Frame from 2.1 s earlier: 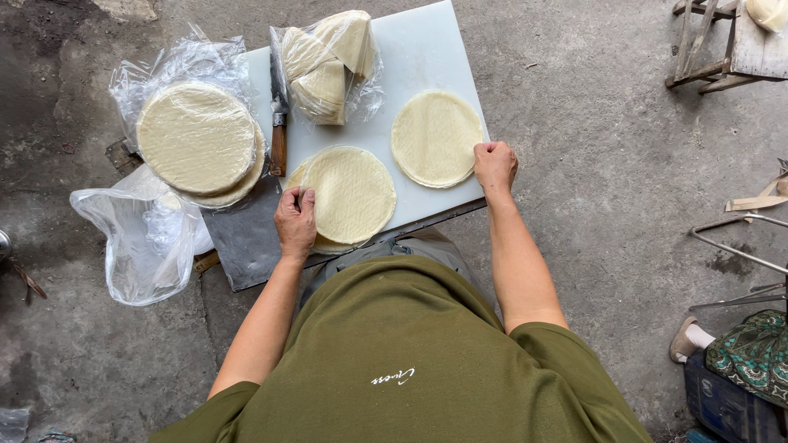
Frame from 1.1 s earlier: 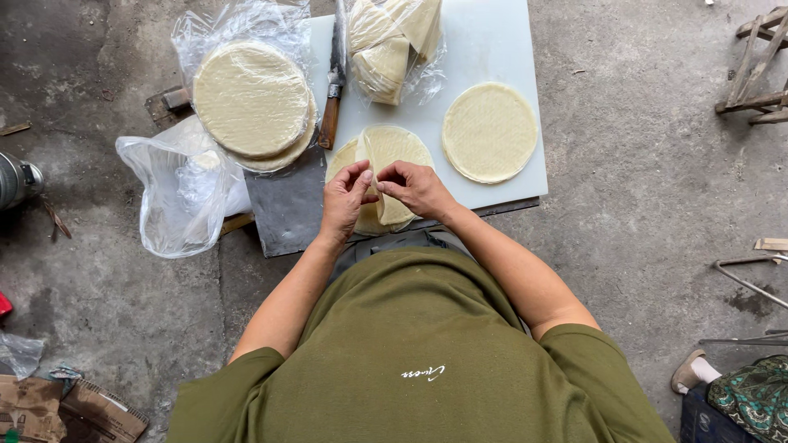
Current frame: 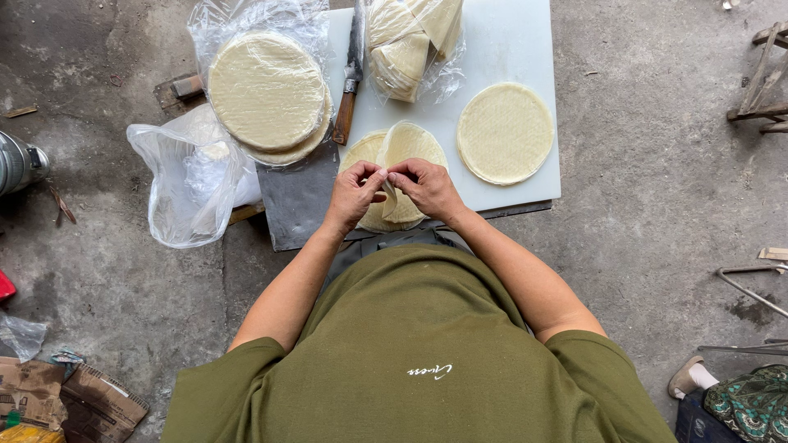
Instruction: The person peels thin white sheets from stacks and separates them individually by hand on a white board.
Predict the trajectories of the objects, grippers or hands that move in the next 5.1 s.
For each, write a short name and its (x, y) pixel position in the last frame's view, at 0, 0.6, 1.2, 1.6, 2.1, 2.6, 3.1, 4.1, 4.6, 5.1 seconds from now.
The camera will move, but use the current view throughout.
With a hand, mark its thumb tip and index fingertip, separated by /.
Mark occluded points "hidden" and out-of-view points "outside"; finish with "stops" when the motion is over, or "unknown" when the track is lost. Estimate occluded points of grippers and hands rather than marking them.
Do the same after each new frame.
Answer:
thin round dough sheets: (406, 162) (412, 162) (400, 164) (409, 166) (404, 173) (402, 181) (405, 188) (387, 183) (375, 175) (360, 184)
thin round dough sheet: hidden hidden hidden hidden hidden hidden hidden (450, 185) (476, 179) (545, 120)
left hand: (384, 172)/(385, 175) (392, 177)/(395, 177) (386, 173)/(389, 176) (390, 172)/(387, 177) (401, 181)/(392, 182) (401, 177)/(395, 168) (403, 175)/(409, 170) (351, 150)/(362, 149) (331, 144)/(343, 141) (333, 157)/(343, 155)
right hand: (392, 176)/(391, 173) (397, 176)/(398, 177) (402, 172)/(401, 177) (394, 183)/(395, 183) (403, 174)/(406, 170) (400, 184)/(398, 182) (414, 167)/(415, 157) (483, 147)/(477, 146) (528, 163)/(521, 164) (510, 110)/(521, 112)

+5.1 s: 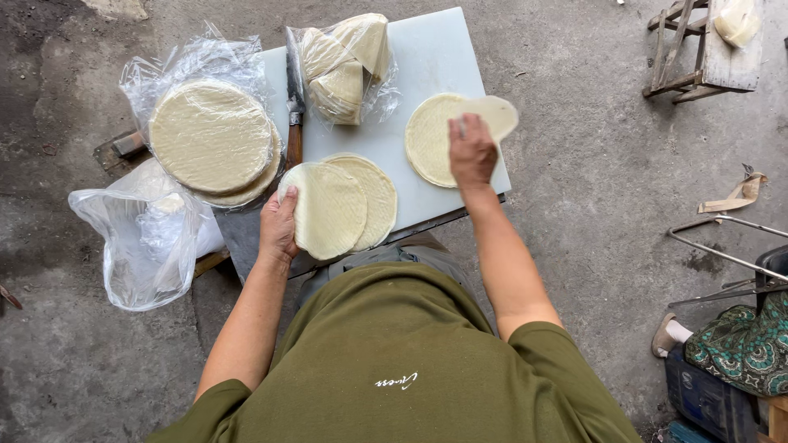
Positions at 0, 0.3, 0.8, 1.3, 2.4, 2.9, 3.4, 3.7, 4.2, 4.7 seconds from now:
thin round dough sheets: (324, 209) (321, 208) (322, 210) (318, 210) (334, 207) (345, 204) (344, 211) (345, 214) (365, 212) (352, 211)
thin round dough sheet: (485, 121) (447, 134) (448, 135) (449, 137) (455, 142) stops
left hand: (292, 188)/(302, 184) (290, 194)/(298, 189) (288, 196)/(297, 191) (285, 214)/(285, 210) (332, 209)/(336, 204) (337, 207)/(340, 205) (331, 207)/(335, 207) (327, 191)/(328, 195) (358, 206)/(356, 201) (335, 189)/(333, 191)
right hand: (453, 117)/(462, 117) (412, 158)/(419, 148) (417, 143)/(421, 144) (469, 176)/(468, 165) (346, 212)/(344, 207) (353, 204)/(352, 203) (349, 201)/(348, 200) (355, 198)/(353, 196) (367, 190)/(358, 188) (386, 180)/(379, 177)

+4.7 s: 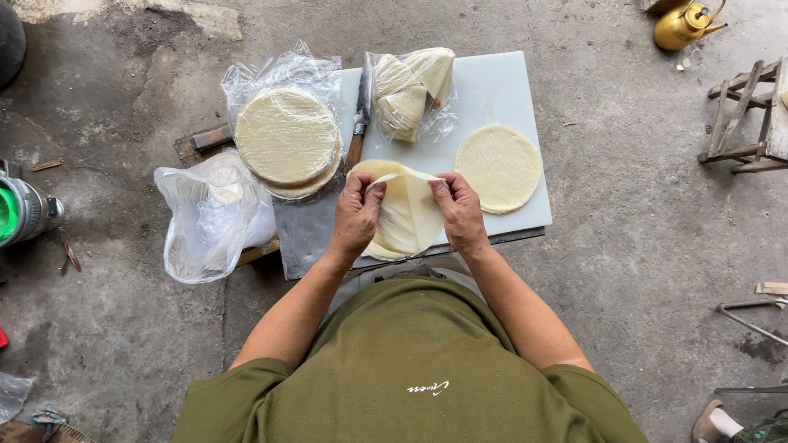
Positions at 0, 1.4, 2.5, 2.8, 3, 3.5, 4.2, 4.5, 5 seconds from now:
thin round dough sheets: (396, 207) (463, 195) (393, 190) (337, 199) (345, 203) (348, 208) (376, 197) (399, 174) (390, 180)
thin round dough sheet: hidden hidden (476, 187) (561, 167) (550, 146) (502, 149) (511, 150) stops
left hand: (384, 183)/(382, 185) (456, 194)/(445, 184) (342, 165)/(354, 166) (321, 172)/(332, 173) (331, 179)/(343, 182) (332, 186)/(344, 189) (362, 173)/(372, 179) (385, 154)/(391, 153) (406, 188)/(399, 185)
right hand: (432, 182)/(426, 179) (458, 187)/(450, 185) (515, 159)/(509, 158) (571, 148)/(566, 151) (513, 132)/(519, 135) (466, 161)/(470, 158) (441, 178)/(439, 167) (414, 188)/(407, 172) (413, 181)/(404, 178)

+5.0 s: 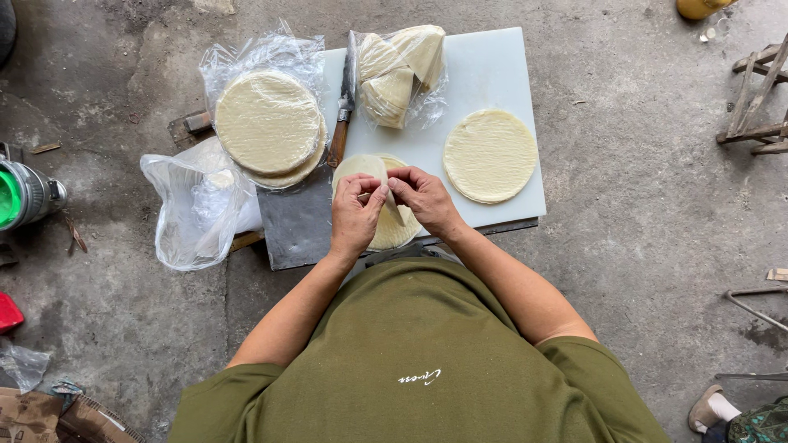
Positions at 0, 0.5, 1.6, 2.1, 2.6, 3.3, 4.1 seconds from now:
thin round dough sheets: (369, 180) (373, 185) (413, 181) (400, 207) (382, 202) stops
thin round dough sheet: hidden hidden hidden hidden (429, 202) (451, 196) (552, 153)
left hand: (385, 189)/(379, 184) (367, 171)/(367, 174) (348, 180)/(353, 182) (389, 185)/(399, 185) (366, 183)/(378, 185) (341, 178)/(355, 181) (353, 183)/(351, 196)
right hand: (393, 181)/(386, 176) (391, 208)/(391, 187) (448, 172)/(438, 174) (411, 175)/(413, 176) (440, 177)/(437, 182) (488, 166)/(483, 171) (573, 132)/(570, 136)

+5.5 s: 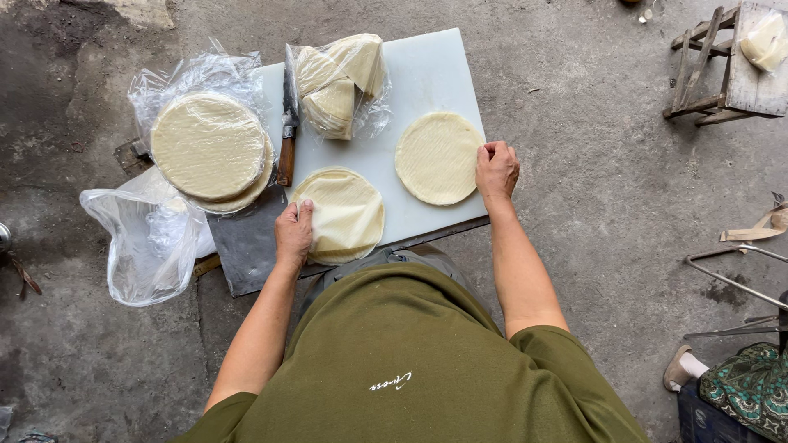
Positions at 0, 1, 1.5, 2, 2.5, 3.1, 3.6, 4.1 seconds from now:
thin round dough sheets: (341, 215) (395, 211) (444, 162) (448, 158) stops
small stack of round dough sheets: (336, 207) (336, 207) (336, 207) (336, 207) (336, 207) (336, 207) (336, 207) (346, 219)
left hand: (309, 200)/(311, 217) (381, 234)/(381, 212) (409, 166)/(390, 133) (406, 153)/(391, 124) (403, 155)/(393, 129) (398, 160)/(387, 146) (329, 210)/(295, 192) (320, 214)/(315, 201)
right hand: (481, 147)/(487, 149) (418, 223)/(417, 216) (468, 163)/(467, 159) (472, 165)/(476, 174) (470, 166)/(475, 176) (467, 165)/(494, 144) (397, 210)/(401, 188) (377, 196)/(377, 189)

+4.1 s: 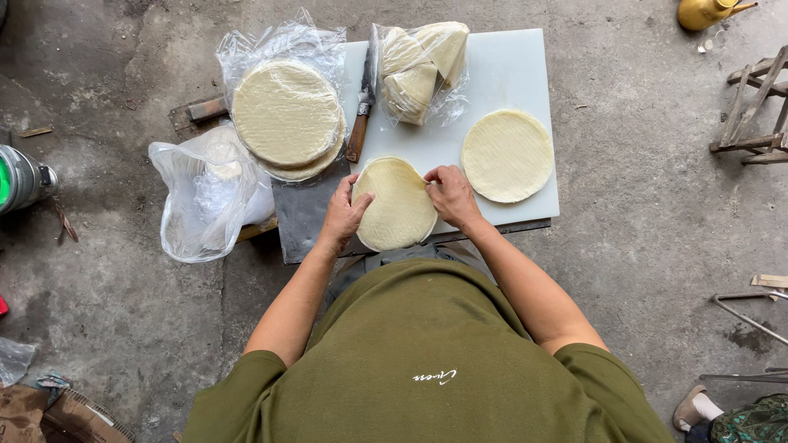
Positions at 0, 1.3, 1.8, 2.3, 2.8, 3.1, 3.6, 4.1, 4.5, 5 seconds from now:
small stack of round dough sheets: (394, 204) (407, 186) (408, 188) (405, 183) (408, 176) (403, 202) (390, 189) (391, 199) stops
thin round dough sheet: hidden hidden hidden hidden hidden hidden (467, 180) (585, 170) (503, 151) (503, 153)
left hand: (369, 195)/(364, 183) (402, 201)/(407, 199) (406, 196)/(401, 199) (400, 193)/(392, 191) (406, 199)/(402, 191) (398, 188)/(397, 182) (358, 179)/(369, 173) (362, 190)/(368, 195) (363, 189)/(365, 195) (362, 198)/(363, 196)
right hand: (429, 185)/(430, 178) (414, 197)/(415, 196) (415, 192)/(420, 192) (405, 200)/(414, 196) (404, 189)/(420, 167) (406, 188)/(408, 180) (502, 162)/(496, 157) (589, 158)/(581, 161) (471, 178)/(476, 168) (470, 185)/(474, 176)

